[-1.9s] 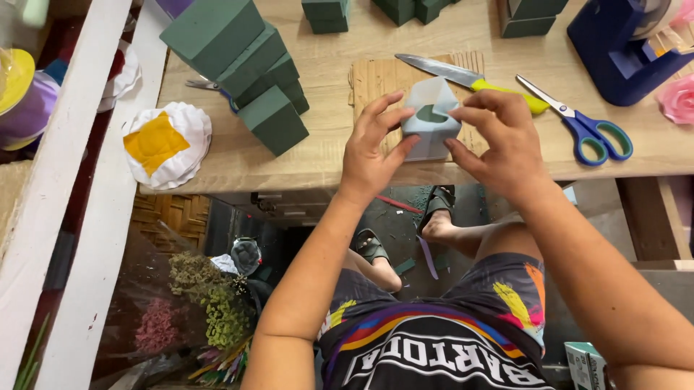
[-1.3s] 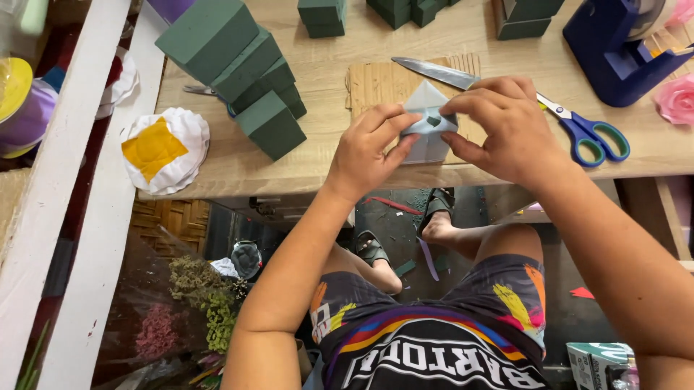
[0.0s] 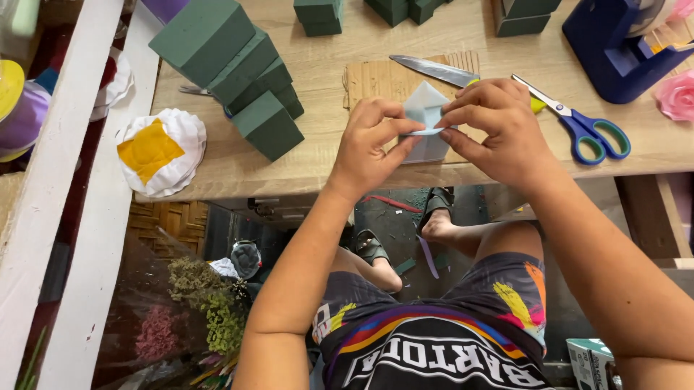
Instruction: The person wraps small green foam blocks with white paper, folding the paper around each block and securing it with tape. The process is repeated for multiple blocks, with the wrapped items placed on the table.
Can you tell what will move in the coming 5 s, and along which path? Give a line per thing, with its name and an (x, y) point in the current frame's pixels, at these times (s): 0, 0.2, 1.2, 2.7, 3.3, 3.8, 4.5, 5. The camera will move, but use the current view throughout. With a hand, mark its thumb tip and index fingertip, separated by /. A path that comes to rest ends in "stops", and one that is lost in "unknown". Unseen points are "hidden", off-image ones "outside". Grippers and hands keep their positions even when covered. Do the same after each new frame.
foam block wrapped in white paper: (426, 126) (426, 127) (426, 127) (427, 137) (427, 140) (429, 136) (422, 115) (424, 114)
left hand: (419, 136)/(419, 127) (419, 134)/(419, 127) (420, 116)/(405, 106) (418, 115)/(417, 114) (425, 146)/(425, 131) (425, 141)/(429, 130) (418, 129)/(420, 121) (418, 128)/(420, 120)
right hand: (442, 129)/(443, 125) (443, 125)/(445, 121) (443, 119)/(458, 86) (437, 127)/(436, 108) (439, 130)/(431, 129) (445, 128)/(434, 131) (669, 25)/(659, 39) (684, 61)/(681, 73)

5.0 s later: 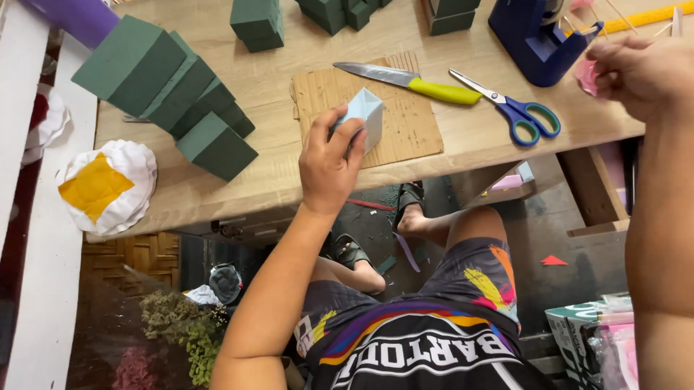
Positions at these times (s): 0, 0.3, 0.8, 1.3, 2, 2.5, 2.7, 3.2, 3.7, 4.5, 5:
left hand: (360, 131)/(360, 123) (361, 133)/(358, 125) (358, 135)/(357, 124) (357, 135)/(353, 126) (359, 134)/(352, 106) (368, 125)/(351, 108) (364, 124)/(343, 107) (362, 140)/(325, 100) (374, 152)/(333, 90) (392, 140)/(345, 95) (380, 135)/(334, 96)
right hand: (595, 41)/(595, 52) (588, 60)/(597, 63) (363, 109)/(380, 123) (356, 115)/(390, 125) (368, 122)/(373, 139) (390, 121)/(398, 116) (507, 29)/(520, 38) (570, 13)/(575, 22) (589, 49)/(592, 51) (379, 102)/(396, 117) (341, 94)/(364, 108)

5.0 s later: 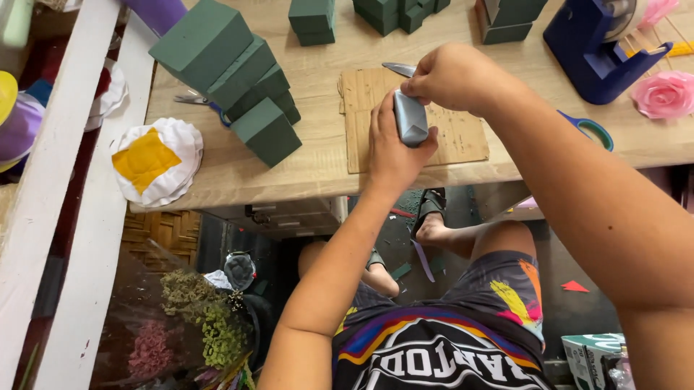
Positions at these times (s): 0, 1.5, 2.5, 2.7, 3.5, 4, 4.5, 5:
foam block wrapped in white paper: (411, 118) (406, 116) (392, 120) (392, 119) (407, 122) (391, 140) (389, 140) (398, 121)
left hand: (434, 132)/(393, 90) (432, 140)/(389, 83) (389, 143)/(373, 118) (390, 143)/(374, 118) (400, 146)/(381, 120) (398, 150)/(388, 123) (397, 150)/(389, 124) (395, 145)/(377, 118)
right hand: (404, 88)/(425, 103) (418, 111)/(419, 119) (634, 35)/(636, 46) (666, 26)/(668, 31) unknown

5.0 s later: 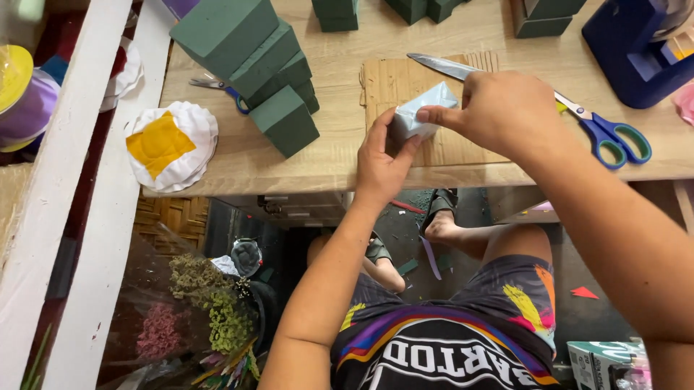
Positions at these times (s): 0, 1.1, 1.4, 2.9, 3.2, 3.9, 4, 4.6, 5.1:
foam block wrapped in white paper: (423, 114) (412, 105) (407, 110) (423, 115) (417, 115) (420, 107) (420, 106) (415, 107) (413, 112)
left hand: (418, 139)/(400, 110) (415, 138)/(393, 106) (415, 142)/(396, 108) (417, 140)/(404, 105) (418, 139)/(402, 106) (420, 134)/(397, 99) (421, 134)/(397, 99) (407, 137)/(395, 109) (415, 140)/(383, 103)
right hand: (417, 113)/(471, 117) (398, 102)/(427, 74) (395, 111)/(414, 88) unknown

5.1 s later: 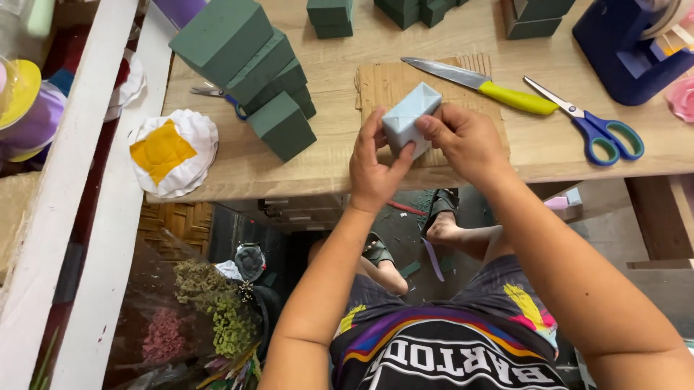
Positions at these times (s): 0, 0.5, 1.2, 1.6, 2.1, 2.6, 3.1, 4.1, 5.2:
foam block wrapped in white paper: (411, 118) (433, 138) (434, 174) (496, 45) (527, 14) outside stops
left hand: (413, 145)/(381, 110) (418, 149)/(403, 107) (440, 159)/(424, 139) (414, 149)/(390, 116) (385, 160)/(364, 132) (380, 154)/(360, 129) (337, 20)/(307, 4) (423, 108)/(407, 77) (450, 147)/(437, 114)
right hand: (421, 117)/(431, 135) (437, 150)/(446, 115) (449, 187)/(446, 160) (523, 76)/(522, 66) unknown

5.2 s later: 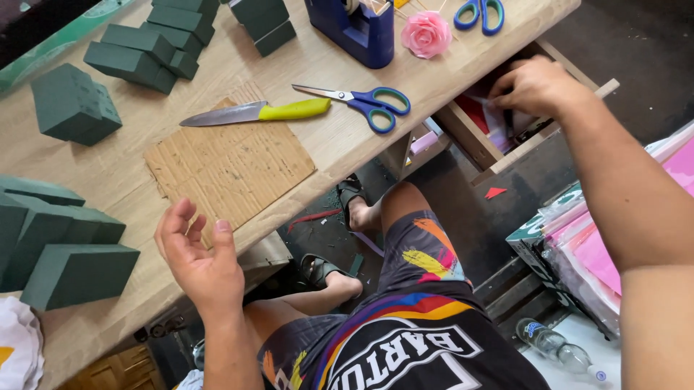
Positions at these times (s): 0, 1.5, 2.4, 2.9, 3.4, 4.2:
green foam block: (65, 101) (65, 101) (129, 127) (246, 237) (272, 237) (307, 272)
white paper sheet: (497, 117) (316, 221) (330, 236) (309, 269) (303, 283) (332, 267)
left hand: (219, 222)/(183, 203) (151, 201)/(163, 171) (131, 173)/(31, 165) (255, 287)/(173, 273) (278, 286)/(200, 270) (261, 341)/(222, 238)
right hand: (487, 107)/(493, 101) (296, 173)/(308, 177) (302, 190)/(325, 201) (278, 199)/(273, 201) (277, 257)/(276, 215) (321, 293)/(290, 258)

